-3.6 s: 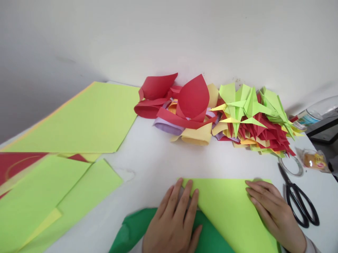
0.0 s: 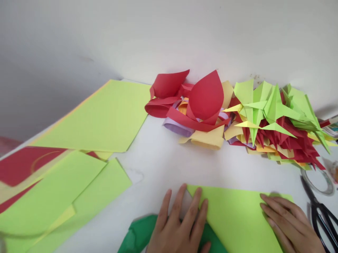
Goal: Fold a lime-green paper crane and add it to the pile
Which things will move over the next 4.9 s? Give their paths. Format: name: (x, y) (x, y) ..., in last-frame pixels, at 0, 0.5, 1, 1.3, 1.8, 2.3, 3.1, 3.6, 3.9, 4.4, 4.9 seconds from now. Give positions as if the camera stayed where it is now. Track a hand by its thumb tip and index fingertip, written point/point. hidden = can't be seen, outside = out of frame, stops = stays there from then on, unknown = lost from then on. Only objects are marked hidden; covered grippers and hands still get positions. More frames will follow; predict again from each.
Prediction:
folded lime-green paper: (240, 218) (243, 222) (248, 232) (251, 236) (253, 238) (254, 236) (252, 239) (252, 238) (249, 234) (251, 239) (250, 237)
left hand: (212, 240)/(206, 204) (208, 236)/(207, 202) (204, 230)/(209, 200) (206, 231)/(210, 200) (200, 228)/(202, 191) (202, 230)/(200, 193) (199, 229)/(198, 190) (194, 217)/(193, 185) (189, 206)/(181, 179) (195, 220)/(194, 191) (194, 216)/(195, 190)
right hand: (272, 223)/(260, 209) (271, 220)/(259, 207) (269, 216)/(259, 204) (268, 215)/(259, 205) (269, 213)/(258, 200) stops

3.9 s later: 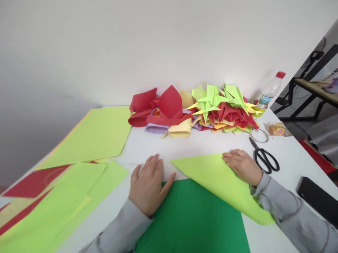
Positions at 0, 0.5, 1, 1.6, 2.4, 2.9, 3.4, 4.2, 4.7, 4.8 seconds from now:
left hand: (173, 174)/(165, 161) (179, 181)/(176, 166) (178, 179)/(177, 166) (182, 185)/(181, 167) (189, 201)/(193, 173) (189, 201)/(192, 174) (194, 212)/(197, 180) (192, 206)/(198, 178) (206, 236)/(209, 191) (210, 247)/(213, 195)

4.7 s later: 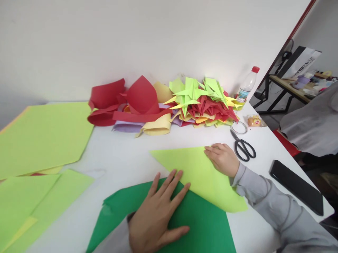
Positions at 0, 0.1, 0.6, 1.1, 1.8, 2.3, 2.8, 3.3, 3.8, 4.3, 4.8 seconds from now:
left hand: (189, 229)/(191, 186) (193, 238)/(195, 189) outside/(205, 199) outside/(214, 211) outside/(216, 206) (178, 173)/(169, 154) (177, 173)/(159, 156) (169, 172)/(157, 157) (159, 166)/(154, 153) (159, 173)/(156, 157) (161, 175)/(161, 158)

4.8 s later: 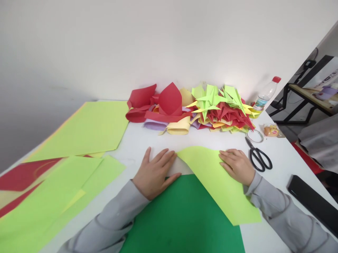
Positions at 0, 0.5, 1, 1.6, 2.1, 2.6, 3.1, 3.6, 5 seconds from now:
folded lime-green paper: (218, 179) (218, 178) (222, 177) (222, 178) (221, 177) (216, 179) (212, 169) (205, 166) (200, 165)
left hand: (179, 173)/(179, 156) (181, 173)/(178, 157) (181, 176)/(182, 160) (183, 178)/(184, 160) (183, 181)/(188, 165) (198, 190)/(203, 185) (199, 194)/(201, 187) (197, 194)/(204, 187) (195, 195)/(204, 188)
right hand: (222, 163)/(218, 156) (221, 163)/(218, 156) (225, 161)/(221, 155) (224, 164)/(221, 155) (224, 163)/(221, 154) (220, 165)/(217, 158) (208, 191)/(208, 183) (206, 186)/(203, 180) (205, 185)/(200, 178)

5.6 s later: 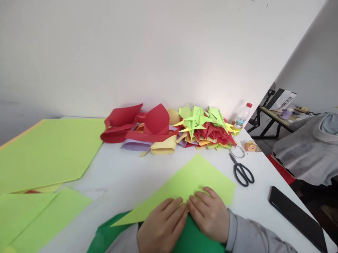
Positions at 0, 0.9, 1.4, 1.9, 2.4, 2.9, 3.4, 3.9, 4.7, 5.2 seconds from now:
folded lime-green paper: (187, 186) (200, 172) (194, 179) (194, 182) (195, 181) (197, 182) (199, 181) (201, 179) stops
left hand: (181, 221)/(189, 215) (198, 197)/(195, 205) (190, 202)/(186, 209) (193, 209)/(191, 208) (193, 212)/(192, 209) (189, 212)/(190, 208) (174, 206)/(176, 204) (152, 190)/(155, 191) (143, 184)/(146, 185) (152, 193)/(155, 190)

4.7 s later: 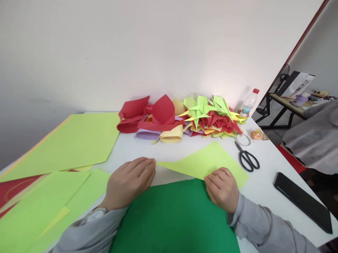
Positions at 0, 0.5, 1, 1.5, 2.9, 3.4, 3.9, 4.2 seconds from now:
folded lime-green paper: (206, 162) (206, 162) (194, 171) (187, 170) (175, 165) stops
left hand: (155, 165)/(157, 166) (163, 173)/(165, 170) (190, 198)/(195, 192) (186, 195)/(192, 189) (176, 187)/(184, 182) (176, 187)/(183, 182) stops
right hand: (206, 181)/(203, 181) (206, 181)/(203, 181) (198, 191)/(195, 191) (201, 188)/(198, 187) (210, 177)/(207, 175) (211, 176)/(207, 174) (212, 174)/(209, 172) (213, 173)/(209, 172)

